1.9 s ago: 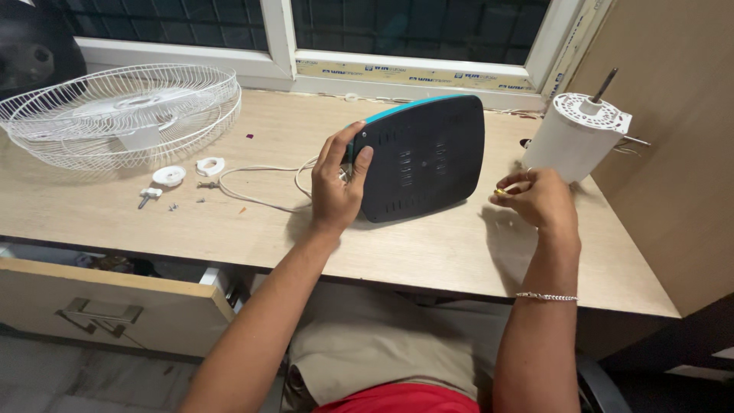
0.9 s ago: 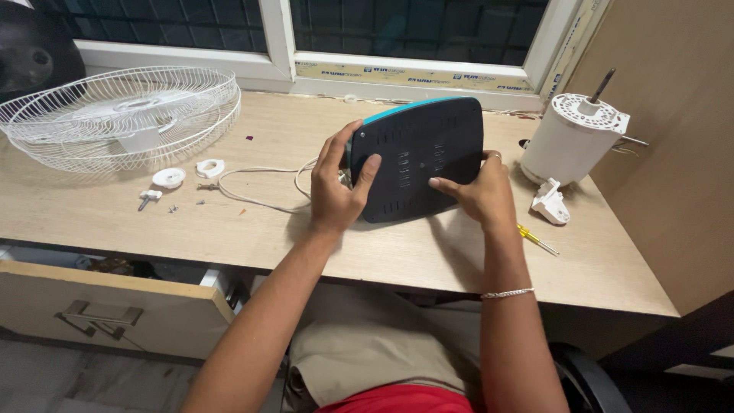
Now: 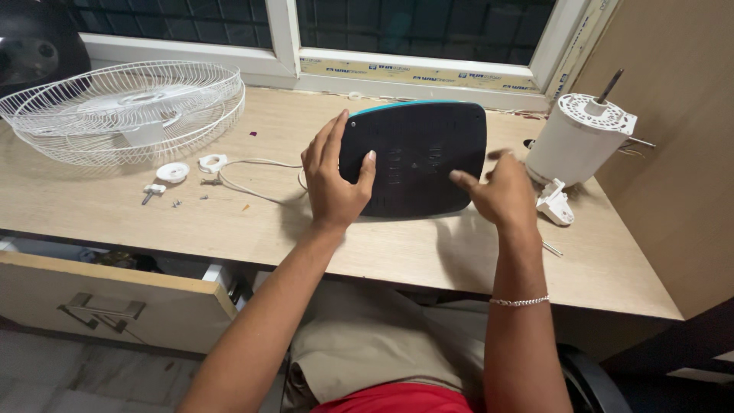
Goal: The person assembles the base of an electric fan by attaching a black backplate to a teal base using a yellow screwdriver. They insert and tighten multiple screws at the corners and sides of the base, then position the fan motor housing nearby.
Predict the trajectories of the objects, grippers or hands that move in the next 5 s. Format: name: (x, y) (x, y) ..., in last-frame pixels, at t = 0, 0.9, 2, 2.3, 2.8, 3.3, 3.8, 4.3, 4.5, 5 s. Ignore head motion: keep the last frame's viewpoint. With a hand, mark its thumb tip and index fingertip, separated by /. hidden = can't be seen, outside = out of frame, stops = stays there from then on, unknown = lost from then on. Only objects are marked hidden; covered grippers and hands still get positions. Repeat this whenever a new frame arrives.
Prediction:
small silver screw: (203, 197) (203, 197) (203, 197) (221, 198) (257, 200) (392, 198) (374, 230) hidden hidden hidden
left hand: (369, 157)/(344, 113) (376, 178)/(379, 168) (166, 215)/(165, 201) (197, 200)/(188, 205) (265, 188)/(264, 188) (395, 197)/(391, 204) (367, 206)/(366, 207) (340, 197)/(334, 184) (348, 199)/(336, 181) (351, 200)/(346, 191)
right hand: (450, 179)/(492, 162) (384, 174)/(383, 166) (239, 247)/(210, 214) (254, 251)/(223, 228) (290, 238)/(287, 234) (397, 211)/(393, 197) (403, 225)/(406, 214) (377, 240)/(374, 235) (381, 240)/(376, 235) (370, 247)/(359, 229)

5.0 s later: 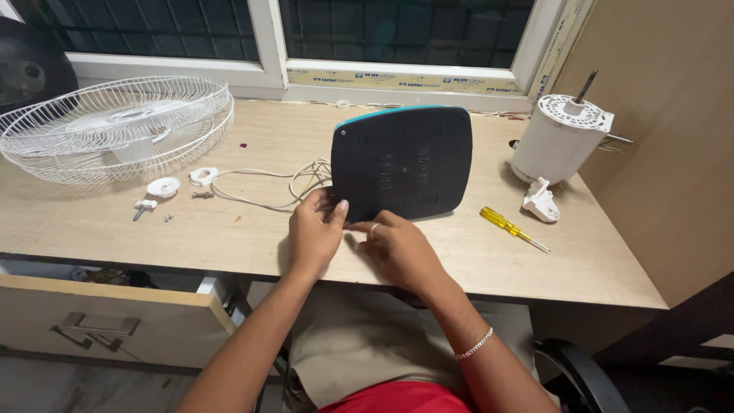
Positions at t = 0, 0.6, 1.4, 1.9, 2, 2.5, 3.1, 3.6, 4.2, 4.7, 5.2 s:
yellow screwdriver: (514, 229) (514, 229) (514, 229) (514, 229) (514, 229) (514, 229) (514, 229) (514, 229) (514, 229) (473, 220) (434, 201)
left hand: (343, 203)/(337, 194) (345, 203)/(339, 194) (354, 209)/(347, 198) (360, 212)/(350, 199) (360, 212)/(350, 198) (362, 213)/(351, 202) (360, 214)/(352, 202) (366, 223)/(355, 198) (364, 221)/(349, 210) (372, 231)/(374, 218) (370, 228)/(370, 219)
right hand: (363, 248)/(351, 231) (356, 255)/(349, 250) (369, 231)/(370, 224) (373, 224)/(375, 220) (370, 224)/(376, 220) (373, 223)/(379, 220) (373, 223)/(378, 221) (374, 220)/(384, 219) (448, 202)/(459, 186) (469, 227)/(465, 206) (447, 195)/(455, 197)

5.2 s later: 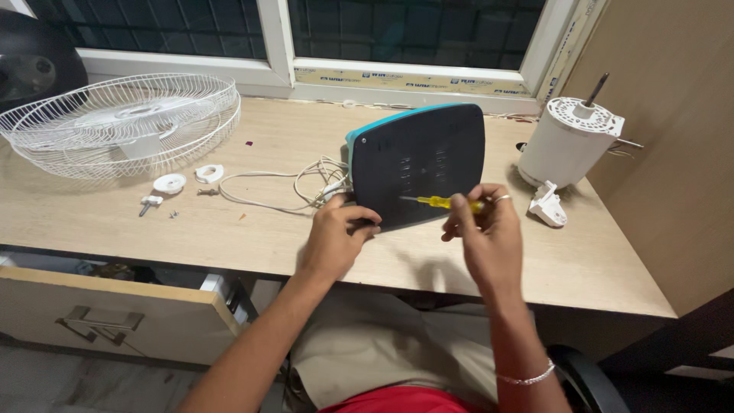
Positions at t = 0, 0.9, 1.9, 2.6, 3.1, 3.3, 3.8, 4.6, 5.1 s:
teal fan base with black backplate: (416, 165) (398, 156) stops
yellow screwdriver: (443, 203) (397, 227) stops
left hand: (377, 229)/(378, 220) (365, 220)/(365, 209) stops
right hand: (458, 198)/(466, 200) (397, 229)/(403, 220) (393, 231)/(399, 220) (391, 232)/(404, 226) (390, 225)/(404, 227) (388, 226)/(399, 229) (389, 227)/(399, 225) stops

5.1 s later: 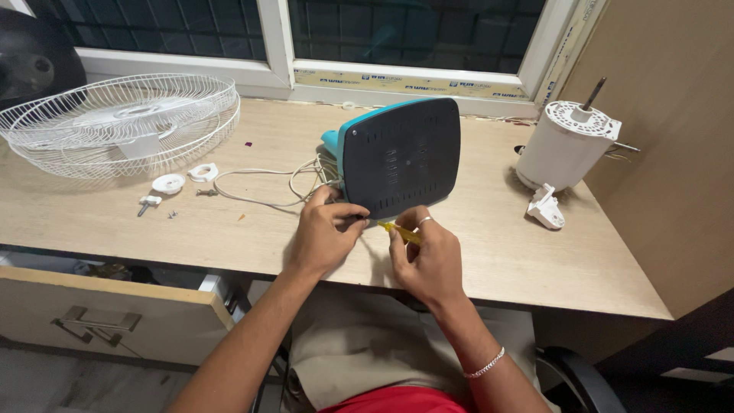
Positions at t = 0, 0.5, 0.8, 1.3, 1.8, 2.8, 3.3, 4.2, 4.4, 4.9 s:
left hand: (366, 221)/(368, 209) (365, 222)/(368, 210) (364, 220)/(368, 209) (364, 220)/(367, 209) (364, 222)/(366, 211) (355, 199)/(353, 206) stops

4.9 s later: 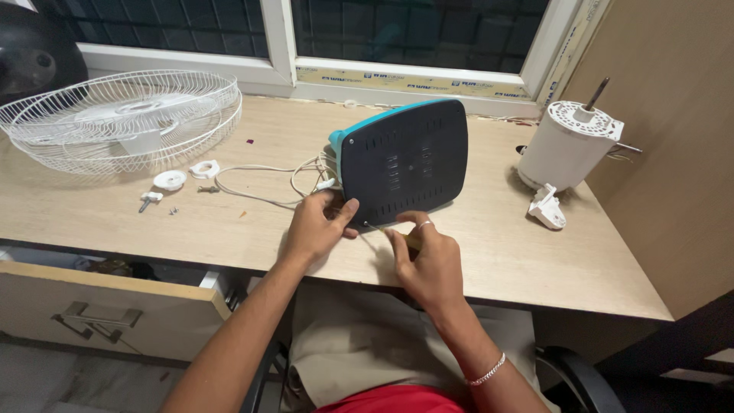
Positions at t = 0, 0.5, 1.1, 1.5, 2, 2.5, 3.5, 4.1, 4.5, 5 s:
yellow screwdriver: (397, 236) (392, 234) (393, 238) (393, 239) (392, 240) (391, 239) (408, 223) (491, 218) (487, 227) (485, 228)
small silver screw: (366, 223) (365, 223) (364, 225) (364, 225) (361, 226) (365, 225) (338, 104) stops
left hand: (356, 202)/(352, 207) (355, 201)/(352, 207) (354, 201)/(353, 205) (354, 201)/(352, 205) (353, 198)/(353, 201) (357, 196)/(350, 204) (351, 193)/(348, 206) (358, 217)/(344, 189) (350, 216)/(341, 190) (325, 184)/(316, 176)
right hand: (392, 235)/(398, 228) (388, 237)/(390, 230) (386, 241)/(392, 231) (384, 240)/(386, 229) (383, 236)/(389, 237) (379, 240)/(390, 236) (412, 221)/(411, 223) (489, 224)/(491, 214) (468, 230)/(482, 219) (456, 237)/(482, 222)

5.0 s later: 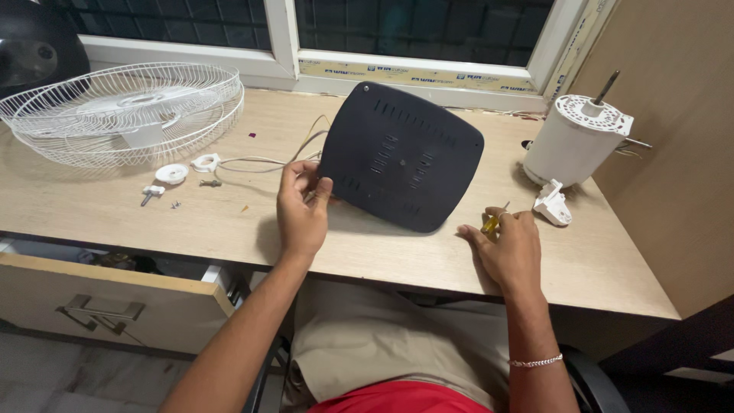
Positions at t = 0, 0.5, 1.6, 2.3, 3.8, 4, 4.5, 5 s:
teal fan base with black backplate: (400, 157) (403, 155) (397, 157) (390, 146) stops
small silver screw: (178, 204) (178, 204) (178, 204) (178, 204) (347, 220) (360, 232) (358, 233) (379, 218)
left hand: (329, 178)/(320, 169) (363, 191)/(322, 161) (353, 186)/(333, 149) (300, 174)/(297, 166) (349, 219)/(347, 206) (362, 225)/(358, 218) (356, 224)/(352, 219) (347, 191)/(341, 188)
right hand: (462, 233)/(488, 217) (458, 233)/(488, 219) (437, 226)/(455, 200) (421, 219)/(424, 204) (358, 234)/(364, 226) (367, 236)/(370, 228) (361, 237)/(363, 233) (381, 219)/(381, 224)

